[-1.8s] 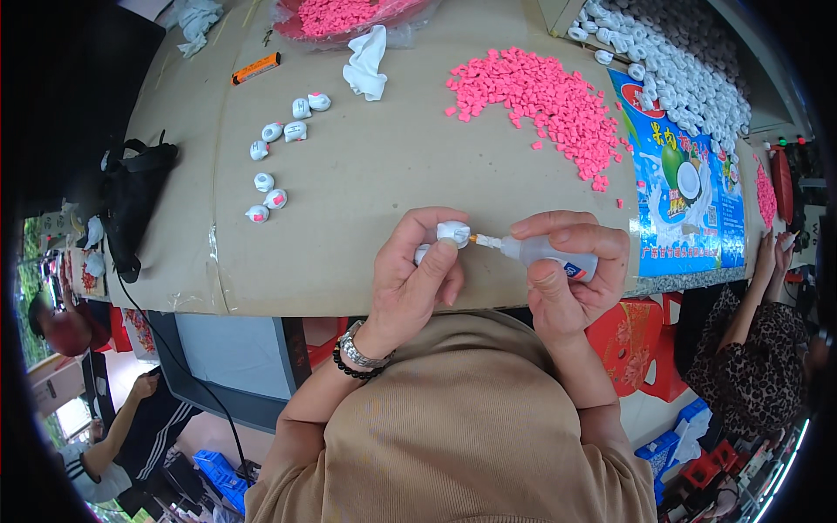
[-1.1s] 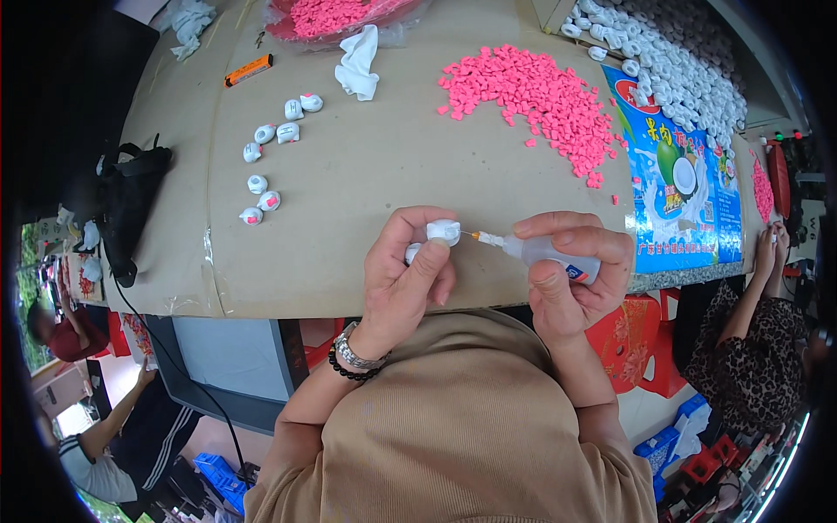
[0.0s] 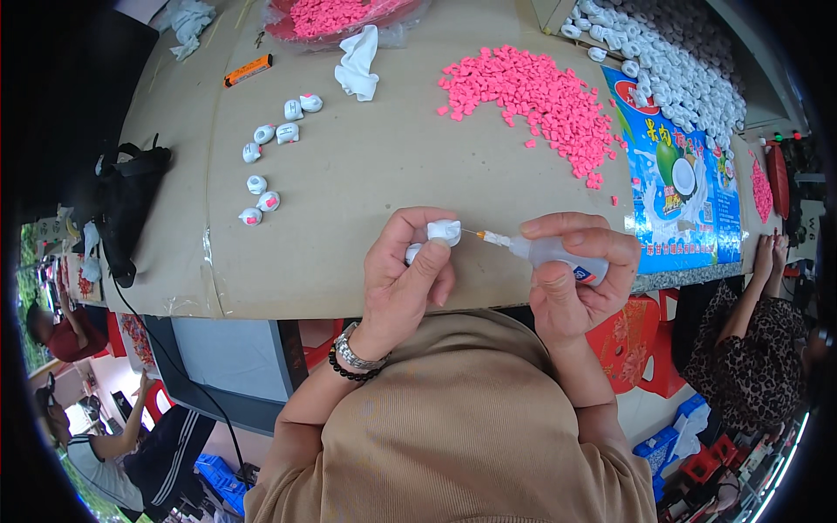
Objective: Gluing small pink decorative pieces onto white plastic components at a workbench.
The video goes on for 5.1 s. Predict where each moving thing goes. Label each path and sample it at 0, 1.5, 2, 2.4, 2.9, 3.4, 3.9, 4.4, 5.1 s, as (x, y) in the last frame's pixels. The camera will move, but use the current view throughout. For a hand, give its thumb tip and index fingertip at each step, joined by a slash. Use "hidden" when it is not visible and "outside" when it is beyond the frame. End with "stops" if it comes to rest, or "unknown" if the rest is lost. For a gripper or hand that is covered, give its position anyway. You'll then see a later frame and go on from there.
clear glue bottle with needle tip: (557, 256) (535, 205) (525, 235) (521, 241) (521, 234) (492, 226) (476, 225) (518, 220) (579, 169)
white plastic component: (443, 231) (431, 219) (447, 232) (447, 236) (446, 242) (415, 231) (402, 226) (379, 221) (351, 237)
white plastic component: (413, 252) (396, 248) (409, 253) (410, 256) (411, 262) (390, 253) (386, 248) (360, 244) hidden
small pink decorative piece: hidden (465, 208) (456, 236) (456, 242) (454, 248) (431, 230) hidden hidden hidden
left hand: (442, 240)/(449, 222) (424, 230)/(430, 211) (448, 245)/(442, 220) (448, 249)/(441, 219) (446, 251)/(442, 222) (426, 239)/(426, 213) (412, 228)/(419, 219) (384, 220)/(381, 211) (372, 211)/(352, 180)
right hand: (542, 273)/(580, 240) (477, 207)/(481, 207) (463, 238)/(474, 231) (463, 237)/(469, 228) (462, 245)/(467, 231) (444, 230)/(451, 224) (434, 232)/(437, 225) (467, 225)/(466, 215) (529, 160)/(532, 150)

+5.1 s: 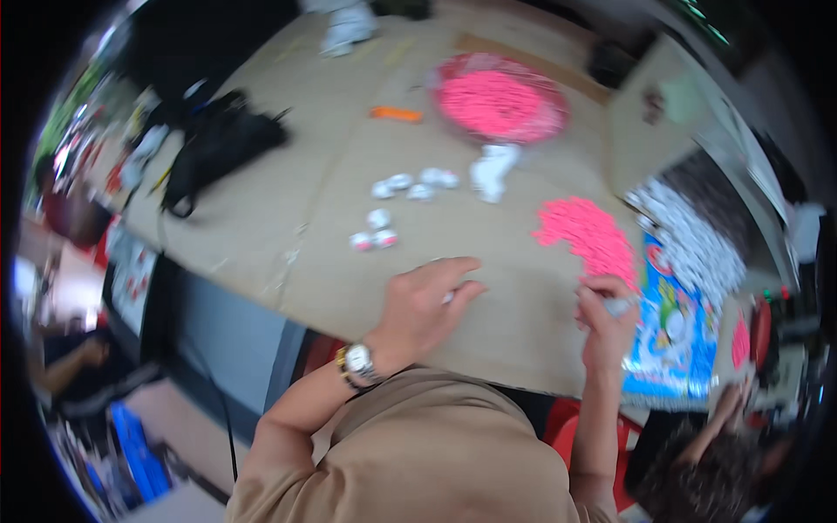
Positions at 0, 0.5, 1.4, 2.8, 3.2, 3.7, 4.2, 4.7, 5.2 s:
clear glue bottle with needle tip: (615, 306) (635, 363) (633, 388) (598, 313) (580, 319) (588, 315) (603, 334) (589, 350) (586, 350)
white plastic component: (447, 297) (454, 272) stops
white plastic component: hidden hidden hidden (535, 294) (522, 308) (520, 314) stops
white plastic component: hidden hidden hidden (506, 315) (496, 335) (494, 327) (490, 340) hidden hidden
left hand: (480, 286)/(479, 258) (605, 203)/(595, 174) (642, 173)/(611, 159) (528, 278)/(544, 285) (506, 290)/(530, 302) (515, 301)/(529, 299) (518, 314)/(531, 303) (518, 318)/(524, 308) (520, 322)/(524, 310)
right hand: (586, 291)/(590, 285) (621, 342)/(623, 339) (624, 367)/(628, 366) (584, 315)/(602, 294) (569, 328)/(579, 302) (578, 328)/(603, 312) (611, 339)/(621, 326) (589, 354)/(604, 348) (578, 354)/(597, 347)

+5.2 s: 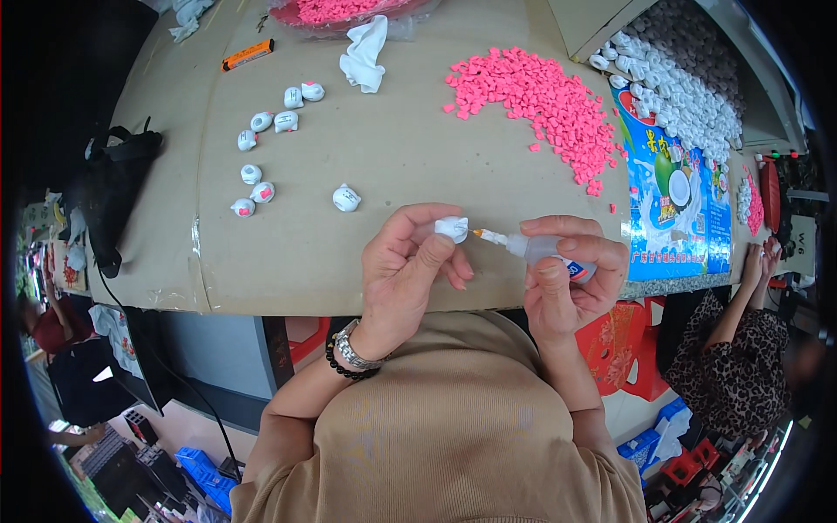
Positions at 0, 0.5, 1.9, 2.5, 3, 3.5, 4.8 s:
clear glue bottle with needle tip: (552, 252) (546, 252) (560, 252) (599, 156) (565, 141) (577, 172) (522, 251)
white plastic component: (451, 229) (452, 231) (447, 225) (452, 232) (472, 221) (454, 214) (450, 239)
left hand: (446, 234)/(455, 213) (447, 236)/(455, 216) (442, 228)/(452, 210) (442, 232)/(458, 222) (463, 229)/(479, 215) (451, 222)/(464, 205) (451, 249)/(455, 221)
right hand: (541, 261)/(569, 244) (536, 259)/(565, 246) (553, 261)/(583, 241) (565, 162)/(573, 148) (550, 153)/(559, 140) (539, 174)/(544, 165) (471, 241)/(489, 235)

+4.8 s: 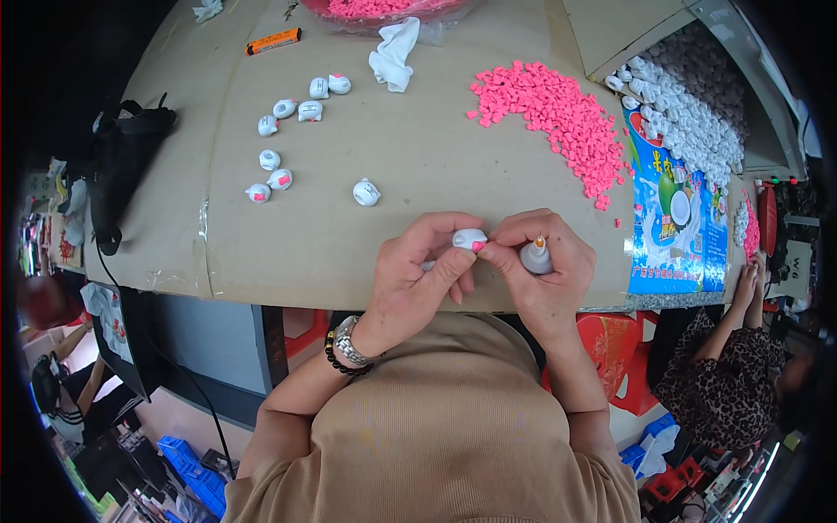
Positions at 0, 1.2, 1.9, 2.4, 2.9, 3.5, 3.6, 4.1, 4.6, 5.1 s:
clear glue bottle with needle tip: (536, 256) (514, 273) (533, 251) (560, 247) (546, 247) (566, 263) (561, 266) (547, 267) stops
white plastic component: (468, 239) (451, 245) (355, 166) (343, 143) stops
white plastic component: (428, 265) hidden hidden (433, 218) (461, 227) (453, 221) (452, 222) (451, 226) (452, 226) (445, 224)
small pink decorative piece: (479, 245) (460, 252) (362, 164) hidden hidden hidden hidden hidden hidden hidden
left hand: (468, 250)/(472, 223) (454, 253)/(466, 228) (353, 177)/(350, 151) (433, 225)/(452, 191) (449, 227)/(469, 195) (438, 221)/(462, 205) (438, 220)/(460, 203) (438, 225)/(459, 205) (440, 224)/(459, 206) (437, 223)/(452, 203)
right hand: (488, 243)/(507, 239) (473, 253)/(483, 242) (487, 245)/(496, 221) (518, 246)/(554, 200) (518, 258)/(549, 215) (539, 276)/(579, 252) (535, 277)/(574, 255) (521, 278)/(551, 255) stops

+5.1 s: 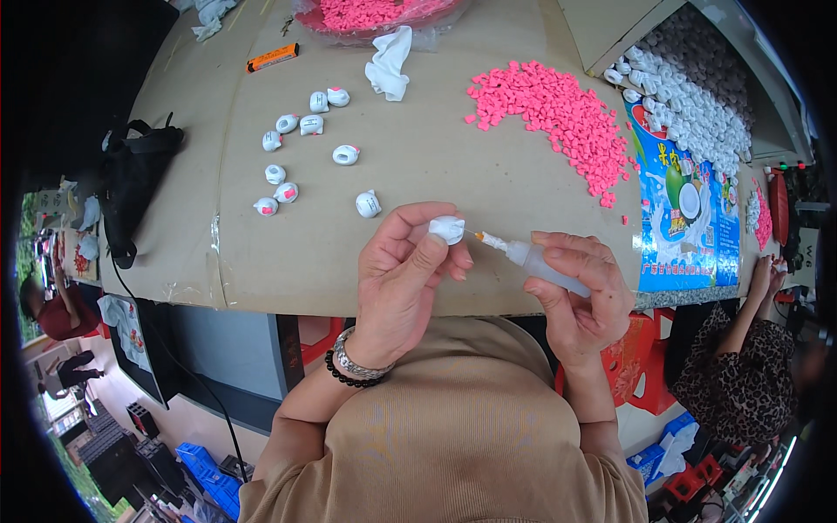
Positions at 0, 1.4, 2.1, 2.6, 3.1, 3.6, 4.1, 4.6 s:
clear glue bottle with needle tip: (549, 267) (598, 149) (517, 127) (517, 120) (554, 215) (553, 248) stops
white plastic component: (446, 230) (453, 239) (435, 226) (440, 168) (453, 210) (474, 224) (484, 235) (487, 242)
small pink decorative piece: hidden hidden hidden hidden (519, 206) (500, 241) (494, 243) (495, 250)
left hand: (437, 229)/(452, 209) (438, 238)/(457, 222) (419, 231)/(432, 206) (422, 177)/(447, 168) (436, 218)/(448, 190) (469, 233)/(474, 207) (478, 244)/(483, 218) (482, 253)/(486, 225)
right hand: (520, 283)/(553, 255) (581, 161)/(596, 141) (542, 147)/(542, 135) (504, 157)/(501, 145) (517, 218)/(521, 210) (503, 244)/(513, 232) (495, 246)/(510, 238) (498, 248)/(515, 238)

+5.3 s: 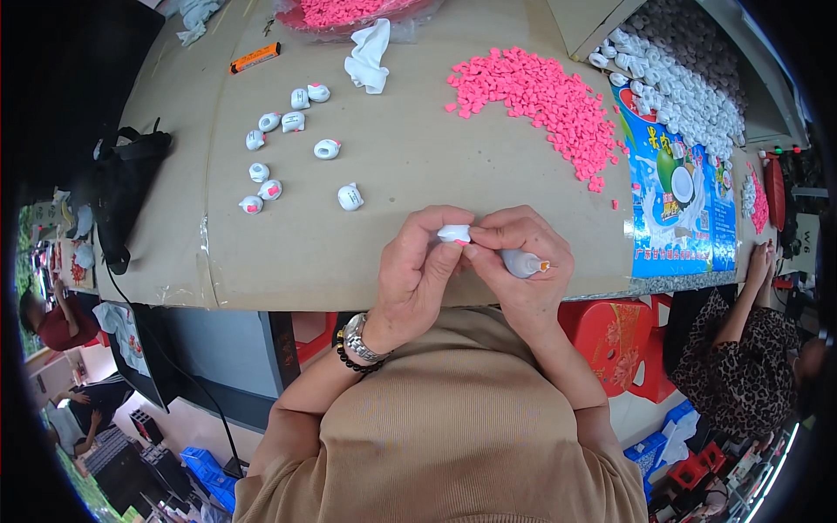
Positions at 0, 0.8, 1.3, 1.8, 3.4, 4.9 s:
clear glue bottle with needle tip: (522, 263) (577, 218) (619, 215) (613, 219) (620, 226) (553, 221)
white plastic component: (454, 234) (353, 161) (352, 141) stops
small pink decorative piece: (462, 242) (358, 160) hidden hidden hidden hidden
handful of white plastic components: hidden hidden hidden hidden (513, 172) (441, 247)
left hand: (454, 246)/(462, 216) (347, 169)/(357, 138) (605, 116)/(619, 102) (666, 65)/(664, 30) (542, 115)/(571, 113) (429, 192)/(466, 195)
right hand: (472, 246)/(479, 235) (536, 204)/(542, 191) (590, 185)/(598, 183) (587, 189)/(596, 185) (582, 199)/(602, 192) (530, 239)/(552, 204)

